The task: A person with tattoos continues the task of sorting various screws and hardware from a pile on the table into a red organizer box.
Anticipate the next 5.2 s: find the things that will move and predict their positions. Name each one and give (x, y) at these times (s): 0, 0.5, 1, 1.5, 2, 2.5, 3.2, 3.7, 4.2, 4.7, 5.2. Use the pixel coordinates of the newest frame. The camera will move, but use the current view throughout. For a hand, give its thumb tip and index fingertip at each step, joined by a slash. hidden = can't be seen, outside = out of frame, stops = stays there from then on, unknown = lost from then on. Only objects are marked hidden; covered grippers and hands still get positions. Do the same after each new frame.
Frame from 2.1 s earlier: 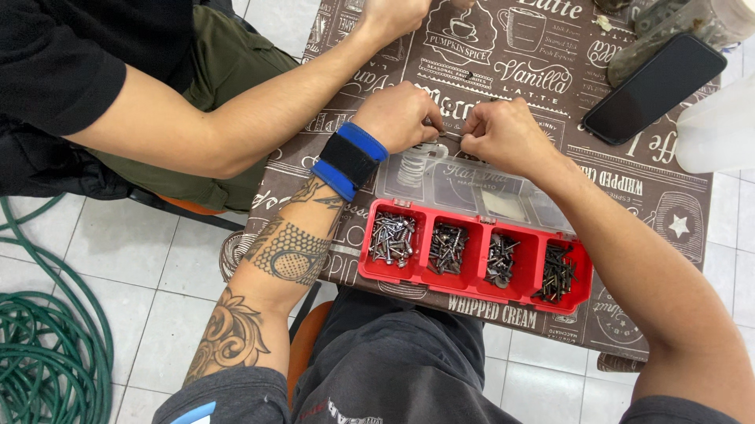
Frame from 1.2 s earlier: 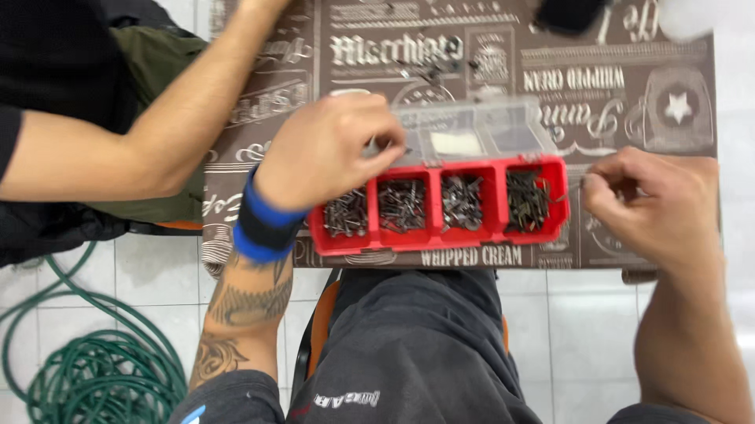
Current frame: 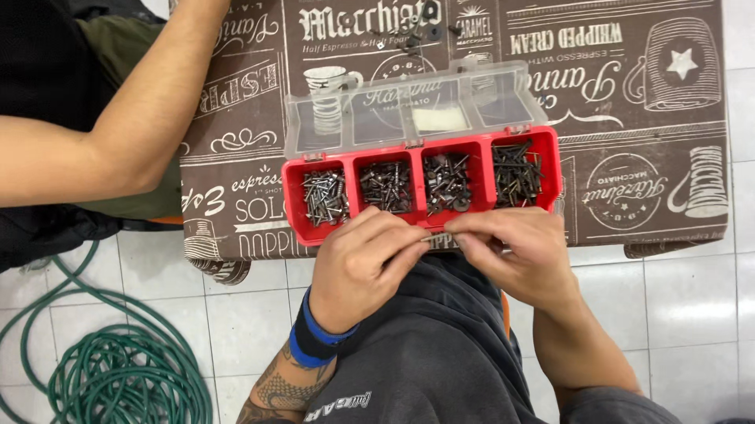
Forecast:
small silver-headed screw: hidden hidden hidden hidden hidden (383, 306) (375, 314) (386, 342) (393, 342) hidden hidden
left hand: (427, 246)/(430, 242) (390, 255)/(379, 259) (269, 238)/(302, 226) (265, 247)/(299, 221) (289, 229)/(302, 237) (360, 316)/(364, 317) (357, 332)/(356, 326) (386, 352)/(379, 347) (386, 359)/(389, 358) (209, 235)/(204, 224) (73, 324)/(77, 327)
right hand: (456, 236)/(444, 230) (472, 235)/(470, 226) (457, 41)/(441, 26) (445, 12)/(450, 12) (472, 122)/(478, 135) (401, 309)/(401, 298) (393, 311)/(386, 301) (393, 344)/(390, 336) (399, 350)/(399, 346) (482, 192)/(488, 180) unknown

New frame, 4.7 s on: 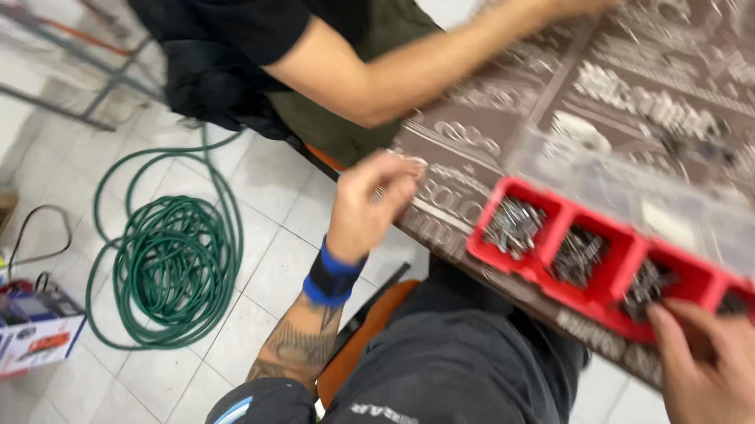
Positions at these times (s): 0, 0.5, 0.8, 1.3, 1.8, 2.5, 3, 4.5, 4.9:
left hand: (413, 190)/(415, 179) (361, 197)/(357, 201) (361, 249)/(340, 244) (456, 208)/(450, 217) (447, 210)/(440, 222) (449, 217)/(443, 226) (482, 228)/(475, 237) (513, 278)/(495, 280) (461, 198)/(429, 223)

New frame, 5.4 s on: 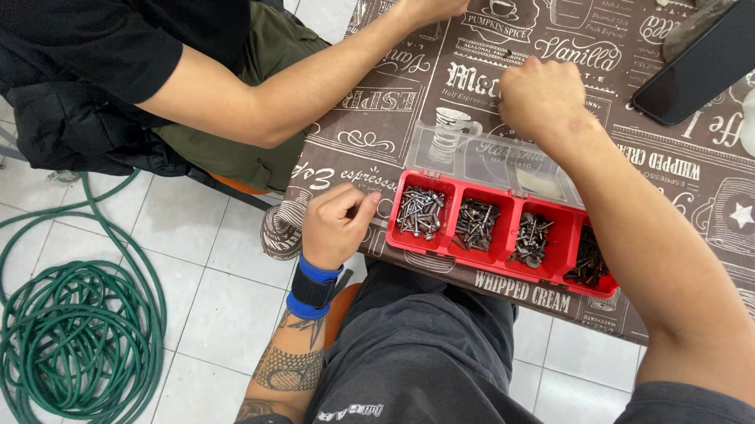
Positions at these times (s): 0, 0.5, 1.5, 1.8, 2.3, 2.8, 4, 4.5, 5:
small dark screw: hidden (596, 135) (484, 325) (510, 299) hidden hidden hidden hidden hidden
short wide-headed screw: hidden hidden hidden hidden hidden hidden (514, 277) (470, 334) (484, 324)
left hand: (377, 198)/(354, 226) (389, 215)/(365, 249) (487, 329)/(487, 325) (477, 315)/(461, 310) (516, 150)/(513, 141) unknown
right hand: (521, 97)/(526, 110) (598, 143)/(598, 139) (486, 327)/(483, 328) (526, 301)/(520, 310) (537, 275)/(539, 272) (566, 297)/(551, 296) (497, 269)/(493, 259) (448, 336)/(442, 326) (487, 326)/(488, 325)

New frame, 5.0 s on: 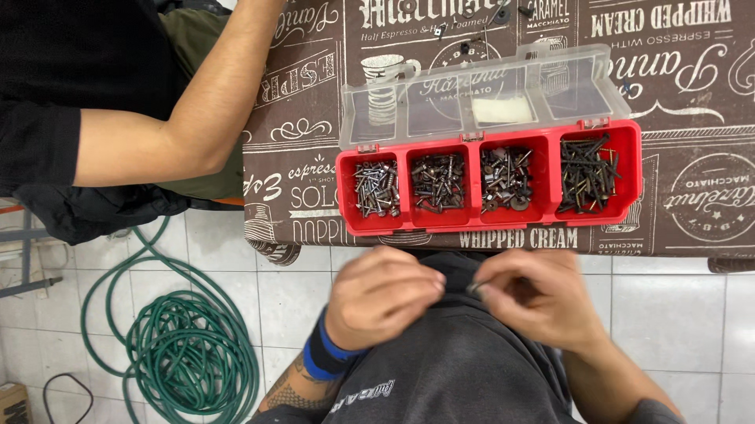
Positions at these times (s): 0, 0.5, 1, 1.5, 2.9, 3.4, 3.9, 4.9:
short wide-headed screw: (474, 290) (526, 156) hidden hidden hidden hidden hidden hidden
small metal screw: hidden hidden hidden hidden (411, 198) (378, 231) (412, 265) hidden
left hand: (437, 300)/(439, 295) (333, 200)/(321, 234) (340, 197)/(327, 230) (337, 203)/(330, 227) (353, 215)/(354, 209) (359, 235)/(355, 233) (403, 278)/(398, 272) (394, 272)/(383, 271)
right hand: (479, 291)/(479, 290) (535, 156)/(544, 155) (477, 30)/(465, 30) (472, 37)/(477, 25) (413, 186)/(419, 187) (389, 225)/(393, 233) (425, 268)/(427, 267) (543, 174)/(565, 211)

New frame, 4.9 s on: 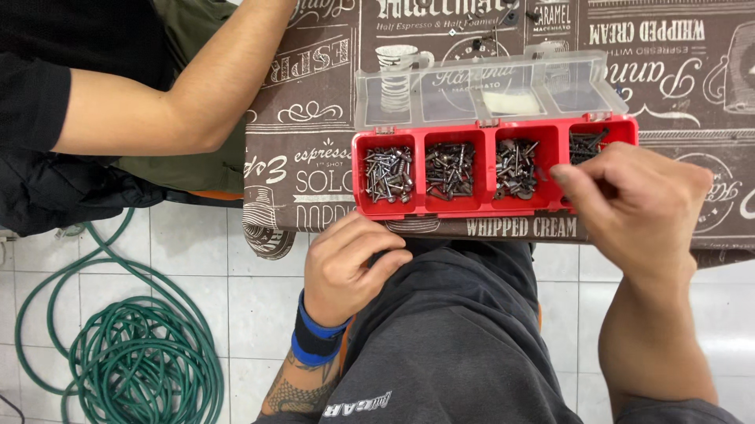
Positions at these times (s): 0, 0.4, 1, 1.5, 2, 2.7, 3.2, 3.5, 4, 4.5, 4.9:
left hand: (414, 252)/(401, 251) (405, 255)/(398, 262) (347, 206)/(346, 218) (398, 229)/(391, 229) (434, 291)/(440, 284) (443, 296)/(450, 291) (438, 296)/(443, 295) (434, 299)/(442, 296) (435, 300)/(436, 290) stops
right hand: (556, 161)/(574, 197) (509, 48)/(502, 42) (476, 18)/(486, 20) (503, 136)/(505, 144) (467, 276)/(467, 273) (461, 280)/(454, 279) (463, 276)/(458, 276) (461, 275)/(459, 277) (463, 270)/(463, 267) (461, 274)/(462, 270) (457, 273)/(455, 267)

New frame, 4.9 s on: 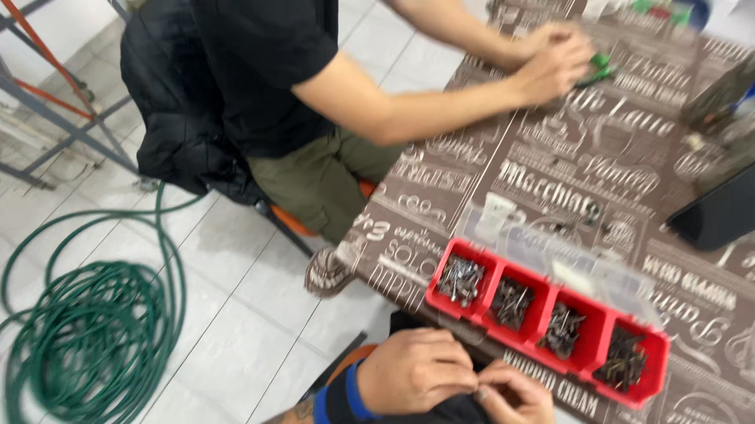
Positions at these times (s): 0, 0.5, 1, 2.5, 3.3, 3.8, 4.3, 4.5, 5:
thin dark screw: hidden hidden hidden hidden (494, 394) (484, 395) (640, 404) hidden hidden
left hand: (478, 391)/(473, 391) (474, 388)/(476, 384) (437, 355)/(440, 329) (444, 347)/(441, 344) (496, 388)/(499, 386) (482, 387)/(485, 397) (477, 391)/(477, 372) (473, 385)/(471, 373) (450, 294)/(437, 257)
right hand: (476, 396)/(476, 390) (478, 369)/(480, 369) (618, 407)/(606, 417) unknown

